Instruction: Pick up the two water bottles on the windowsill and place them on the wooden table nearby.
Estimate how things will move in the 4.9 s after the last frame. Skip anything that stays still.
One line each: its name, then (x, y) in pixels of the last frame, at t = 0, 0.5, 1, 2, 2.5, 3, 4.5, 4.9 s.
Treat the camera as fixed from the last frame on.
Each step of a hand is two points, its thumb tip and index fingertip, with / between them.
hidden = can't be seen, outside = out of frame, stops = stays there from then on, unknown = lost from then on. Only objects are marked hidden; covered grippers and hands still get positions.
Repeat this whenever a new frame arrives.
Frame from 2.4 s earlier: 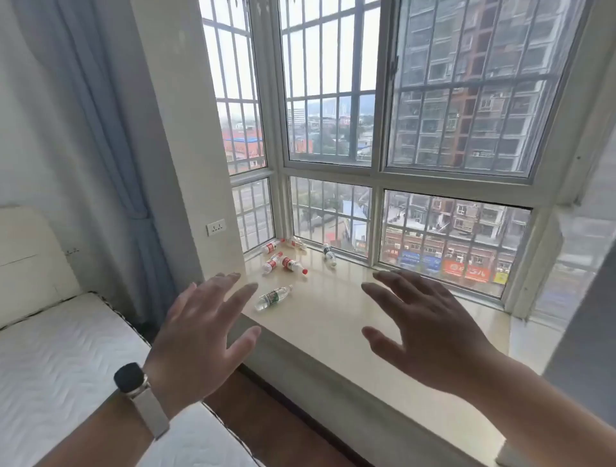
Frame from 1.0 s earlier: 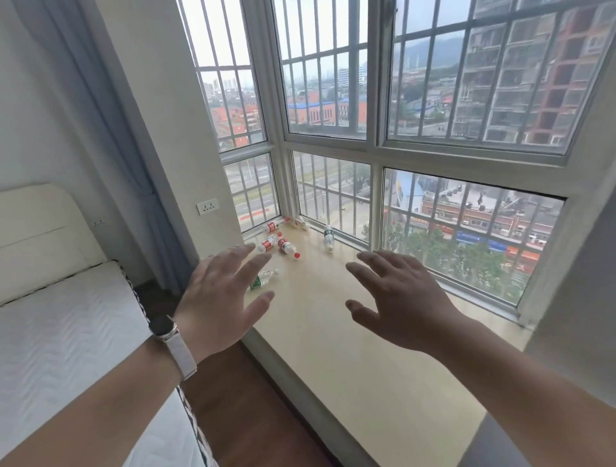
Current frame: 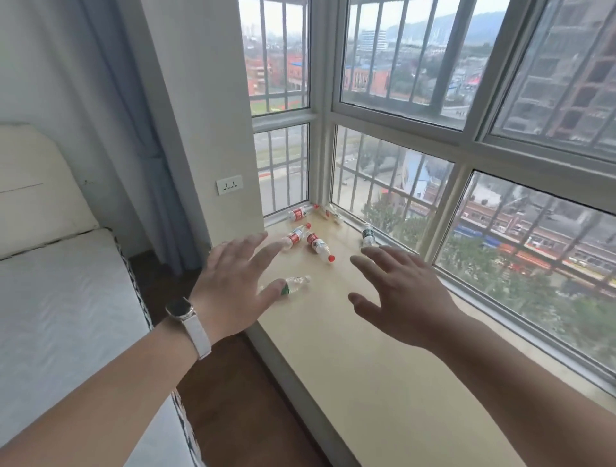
left hand: (282, 281)/(281, 243) (238, 262)/(235, 237) (237, 220)/(232, 204) (245, 197)/(245, 187) (208, 187)/(213, 179) (204, 183)/(212, 176) (261, 203)/(272, 201) (271, 224)/(279, 223)
right hand: (353, 296)/(356, 263) (301, 268)/(305, 246) (286, 228)/(289, 216) (280, 203)/(285, 197) (233, 190)/(244, 187) (227, 185)/(240, 184) (270, 215)/(285, 215) (272, 248)/(287, 251)

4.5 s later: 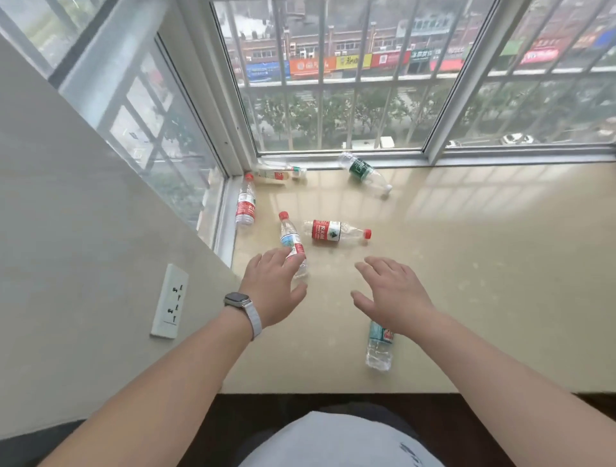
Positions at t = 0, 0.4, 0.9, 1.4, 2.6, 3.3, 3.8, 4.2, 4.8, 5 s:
red-capped water bottle with red picture label: (292, 244) (292, 244) (293, 244) (291, 246) (293, 214) (349, 182) (454, 224) (565, 274) outside outside
white-capped water bottle with green label: (381, 337) (381, 337) (383, 325) (385, 332) (370, 272) (434, 253) (564, 359) outside outside outside
left hand: (303, 282)/(301, 256) (306, 281)/(304, 265) (305, 260)/(298, 257) (306, 253)/(292, 252) (308, 233)/(292, 219) (366, 234)/(345, 202) (448, 299)/(441, 250) (561, 357)/(560, 306) outside outside
right hand: (353, 290)/(357, 262) (369, 316)/(379, 295) (375, 317)/(396, 305) (371, 324)/(389, 316) (358, 272)/(378, 255) (418, 268)/(450, 240) (529, 366)/(609, 360) outside outside unknown

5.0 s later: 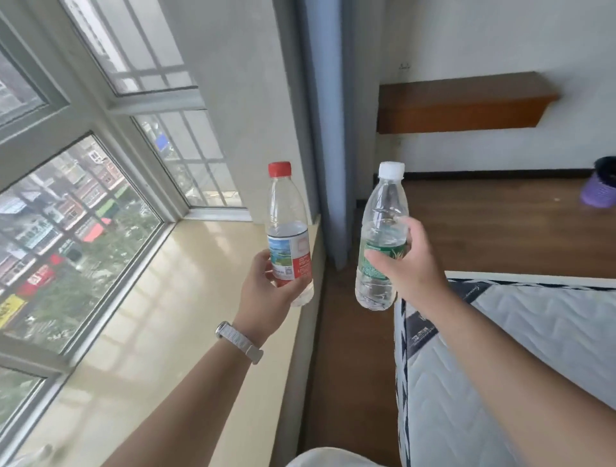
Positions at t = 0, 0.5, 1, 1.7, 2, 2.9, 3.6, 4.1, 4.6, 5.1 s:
red-capped water bottle with red picture label: (288, 236) (348, 175) (351, 113) (364, 85) (386, 74) (434, 50) (410, 33) (410, 37) (410, 42) (403, 56)
white-capped water bottle with green label: (382, 238) (424, 191) (404, 128) (406, 105) (428, 82) (474, 57) (443, 29) (438, 30) (436, 36) (425, 50)
left hand: (309, 277)/(286, 254) (357, 213)/(343, 195) (358, 144)/(349, 129) (366, 115)/(359, 103) (389, 97)/(379, 89) (435, 69)/(430, 62) (413, 50)/(408, 42) (416, 51)/(406, 45) (417, 53)/(405, 52) (410, 69)/(401, 64)
right hand: (368, 254)/(387, 223) (412, 207)/(433, 185) (397, 144)/(417, 126) (399, 120)/(417, 107) (419, 97)/(438, 86) (466, 72)/(485, 62) (438, 45)/(449, 34) (432, 44)/(440, 36) (429, 49)/(434, 43) (420, 63)/(423, 57)

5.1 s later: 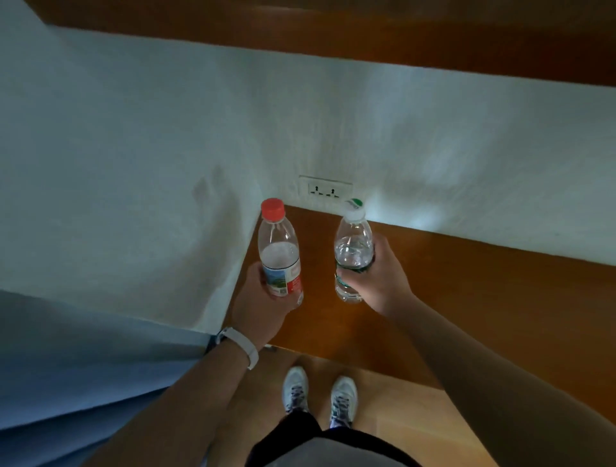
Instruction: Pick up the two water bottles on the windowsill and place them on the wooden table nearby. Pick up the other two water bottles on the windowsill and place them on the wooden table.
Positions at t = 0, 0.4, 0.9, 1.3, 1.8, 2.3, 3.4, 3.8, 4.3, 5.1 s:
left hand: (302, 289)/(278, 263) (313, 287)/(289, 259) (303, 284)/(286, 257) (294, 299)/(280, 266) (293, 332)/(272, 301) (237, 400)/(218, 363) unknown
right hand: (334, 277)/(358, 241) (332, 269)/(351, 235) (334, 276)/(357, 241) (347, 277)/(363, 250) (355, 302)/(353, 268) (294, 361)/(280, 322) unknown

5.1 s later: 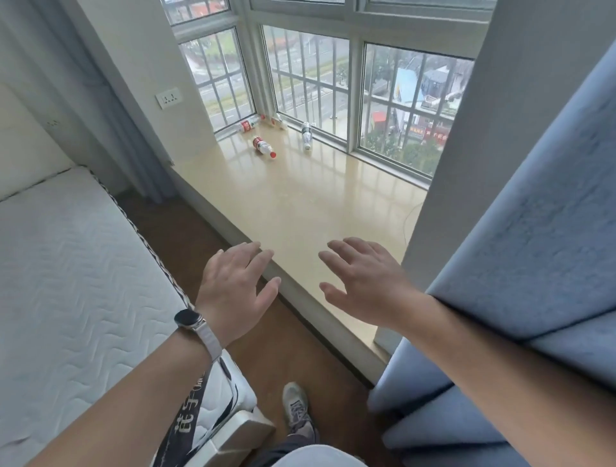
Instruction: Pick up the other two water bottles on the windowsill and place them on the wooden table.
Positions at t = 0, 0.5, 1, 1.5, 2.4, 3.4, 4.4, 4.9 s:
left hand: (275, 279)/(268, 256) (237, 221)/(234, 206) (185, 190)/(184, 180) (173, 165)/(170, 159) (145, 134)/(142, 133) (125, 110)/(127, 107) (204, 87)/(209, 86) (232, 103)/(237, 104)
right hand: (323, 281)/(323, 253) (274, 221)/(284, 210) (223, 183)/(232, 174) (209, 156)/(214, 151) (181, 127)/(187, 126) (150, 109)/(159, 109) (222, 96)/(231, 100) (243, 114)/(251, 119)

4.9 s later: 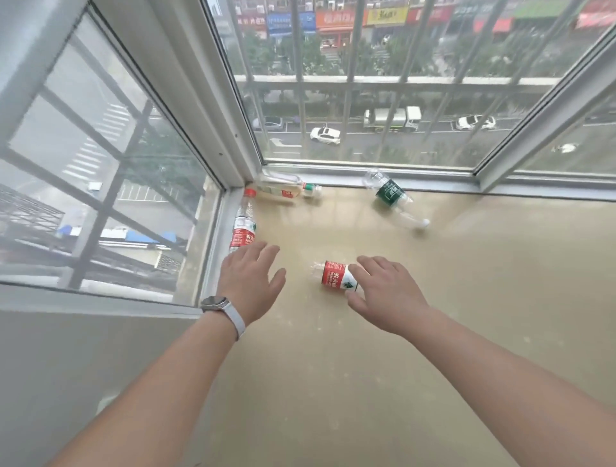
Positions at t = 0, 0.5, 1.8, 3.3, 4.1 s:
red-capped water bottle with red label: (244, 225) (244, 225) (281, 232) outside outside
red-capped water bottle with red label: (346, 277) (346, 277) (357, 278) outside hidden
left hand: (280, 270)/(273, 253) (256, 243)/(246, 232) (290, 264)/(271, 243) outside unknown
right hand: (353, 292)/(358, 277) (337, 283)/(342, 262) (346, 284)/(356, 271) outside unknown

